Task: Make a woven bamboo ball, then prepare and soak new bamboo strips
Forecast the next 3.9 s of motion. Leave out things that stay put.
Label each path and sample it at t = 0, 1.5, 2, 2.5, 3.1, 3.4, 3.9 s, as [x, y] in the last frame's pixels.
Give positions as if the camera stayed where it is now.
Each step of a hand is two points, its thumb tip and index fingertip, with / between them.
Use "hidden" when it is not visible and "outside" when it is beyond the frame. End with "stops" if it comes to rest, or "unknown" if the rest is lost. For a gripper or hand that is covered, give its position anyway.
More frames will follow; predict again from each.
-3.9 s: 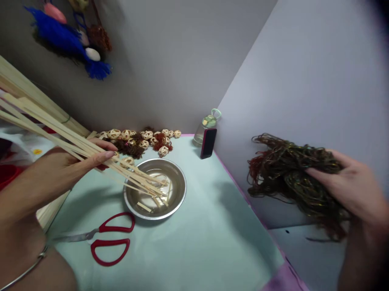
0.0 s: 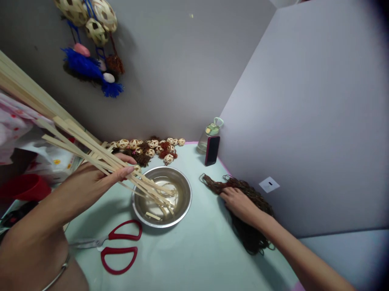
dark green-brown yarn bundle: [244, 212] [252, 206] stops
small bunch of bamboo strips: [106, 160] [91, 156] [115, 159] [68, 153] [95, 149] [87, 154] [134, 155]
left hand: [135, 170]/[139, 169] [122, 162]/[127, 164] [134, 162]/[136, 161] [73, 139]/[80, 140] [102, 139]/[107, 136] [55, 135]/[54, 129] [87, 137]/[85, 131]

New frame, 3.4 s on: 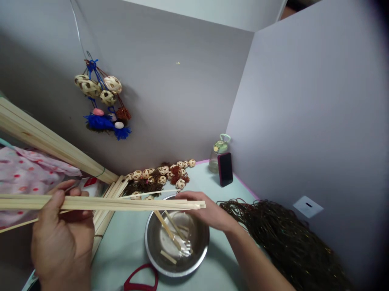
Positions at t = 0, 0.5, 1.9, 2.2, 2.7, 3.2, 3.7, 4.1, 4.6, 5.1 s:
small bunch of bamboo strips: [97, 203] [137, 198] [181, 222] [179, 218] [184, 221] [189, 217] [182, 192] [207, 182] [204, 188] [206, 189]
left hand: [73, 189]/[73, 185] [98, 186]/[97, 180] [181, 211]/[183, 216] [165, 202]/[169, 205] [179, 217]/[182, 222] [188, 236]/[195, 236] [141, 190]/[151, 193] [141, 208]/[145, 194] [160, 214]/[157, 222] [164, 213]/[160, 227]
right hand: [177, 210]/[172, 200] [204, 178]/[195, 189] [187, 215]/[189, 218] [196, 205]/[200, 212] [197, 201]/[195, 206] [200, 195]/[199, 202] [209, 182]/[206, 181] [215, 177]/[212, 177] [210, 178]/[208, 177] [210, 177]/[209, 179]

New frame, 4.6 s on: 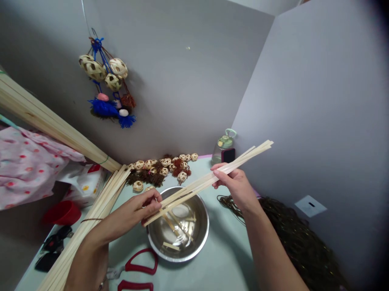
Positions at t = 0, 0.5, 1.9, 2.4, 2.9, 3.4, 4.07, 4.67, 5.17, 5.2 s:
small bunch of bamboo strips: [208, 180] [209, 181] [231, 180] [204, 192] [183, 184] [197, 185] [192, 174] [189, 177] [184, 184] [184, 184]
white tissue: [70, 173] [70, 173] [70, 173] [70, 173] [70, 173] [70, 173] [81, 171] [90, 170] [136, 196] [136, 196]
left hand: [163, 203]/[160, 210] [166, 202]/[162, 215] [165, 199]/[169, 199] [175, 207]/[179, 202] [177, 208]/[182, 204] [177, 208]/[182, 204] unknown
right hand: [215, 171]/[212, 171] [215, 170]/[213, 173] [224, 178]/[222, 187] [189, 202]/[187, 207] [185, 200]/[181, 204] [184, 197]/[181, 202] [188, 195]/[188, 202] [188, 196]/[187, 202] [187, 201]/[189, 207] [187, 201]/[189, 207]

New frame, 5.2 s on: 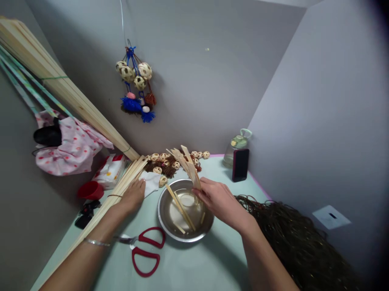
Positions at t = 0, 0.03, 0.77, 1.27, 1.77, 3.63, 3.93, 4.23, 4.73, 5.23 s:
small bunch of bamboo strips: [194, 175] [194, 176] [191, 178] [190, 183] [190, 180] stops
white tissue: [151, 182] [151, 182] [174, 261] [150, 258] [128, 254] outside outside outside outside [158, 259]
red-handled scissors: [140, 246] [140, 246] outside outside outside hidden hidden [117, 232] [126, 207] [126, 207]
left hand: [148, 193]/[148, 185] [147, 194]/[147, 187] outside/[176, 264] [168, 253]/[168, 223] outside/[125, 266] unknown

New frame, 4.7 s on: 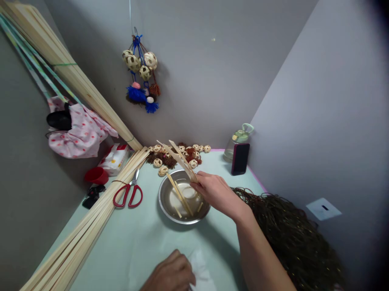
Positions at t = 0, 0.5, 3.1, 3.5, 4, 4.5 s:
small bunch of bamboo strips: [189, 169] [191, 167] [188, 165] [202, 156] [212, 155] [191, 154]
white tissue: [199, 273] [158, 236] hidden [219, 234] [216, 227] [216, 227]
left hand: [194, 282]/[198, 284] [162, 250]/[168, 228] unknown
right hand: [194, 182]/[197, 189] [195, 182]/[197, 189] [190, 183]/[191, 188] [197, 175]/[199, 181] [191, 174]/[188, 179] [189, 170]/[186, 174]

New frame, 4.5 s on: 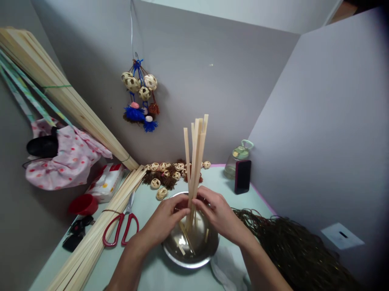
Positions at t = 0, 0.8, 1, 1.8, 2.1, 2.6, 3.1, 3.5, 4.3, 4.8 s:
small bunch of bamboo strips: [195, 179] [180, 184] [164, 182] [161, 188] [159, 187] [161, 193] [159, 192] [159, 189] [154, 187] [153, 185]
white tissue: [230, 268] [230, 268] [230, 268] [203, 284] outside stops
left hand: [190, 210]/[197, 208] [187, 201]/[193, 195] [177, 191]/[178, 181] [172, 188]/[173, 180] [168, 187]/[169, 178] [166, 189]/[171, 185] [165, 189]/[169, 186] [166, 189]/[170, 186] [160, 186]/[163, 182] [161, 186]/[162, 181]
right hand: [194, 199]/[191, 205] [193, 200]/[194, 206] [213, 216]/[215, 223] unknown

